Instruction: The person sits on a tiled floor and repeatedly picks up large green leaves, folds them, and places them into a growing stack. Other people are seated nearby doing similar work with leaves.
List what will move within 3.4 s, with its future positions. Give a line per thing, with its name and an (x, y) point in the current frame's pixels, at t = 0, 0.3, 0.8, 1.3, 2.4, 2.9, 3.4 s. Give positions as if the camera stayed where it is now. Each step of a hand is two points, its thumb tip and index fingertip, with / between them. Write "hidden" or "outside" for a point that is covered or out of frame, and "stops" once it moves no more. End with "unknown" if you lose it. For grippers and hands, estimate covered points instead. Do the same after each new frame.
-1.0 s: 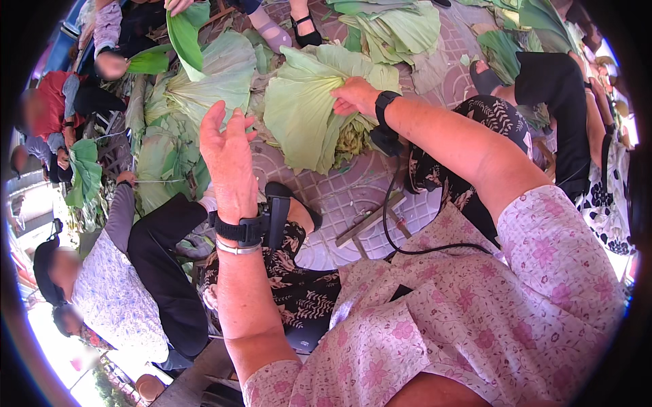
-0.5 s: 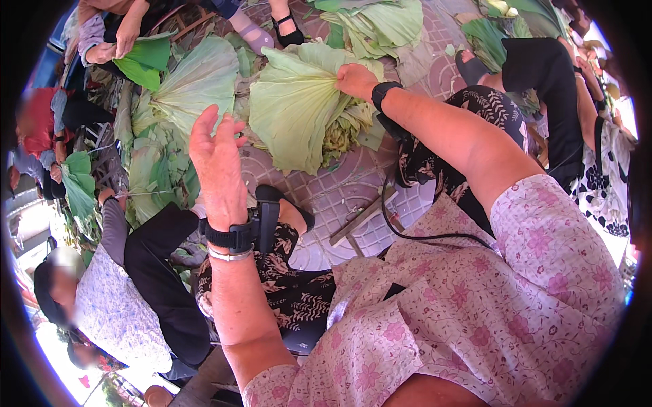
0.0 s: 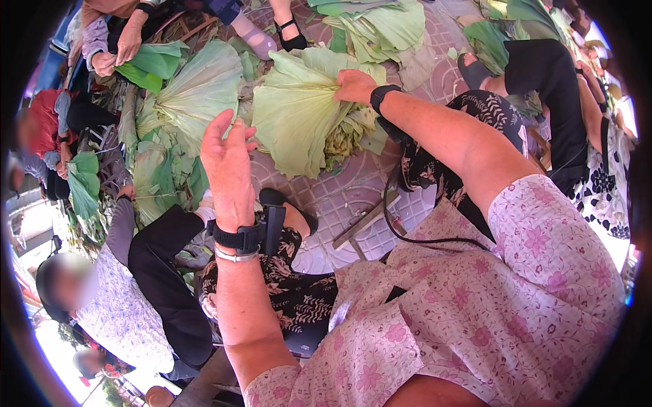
large pale green folded lotus leaf: (304, 106) (303, 107) (305, 105) (307, 106) (306, 108) (306, 105) (313, 76)
left hand: (238, 121)/(234, 112) (242, 119)/(240, 110) (239, 119)/(237, 110) (242, 119)/(239, 111) (216, 123)/(214, 113) (259, 121)/(257, 112) (256, 93)/(264, 104)
right hand: (338, 96)/(342, 86) (335, 94)/(334, 83) (339, 91)/(345, 90) (349, 116)/(329, 102) (343, 112)/(333, 103) (343, 113)/(336, 108) (277, 107)/(279, 101)

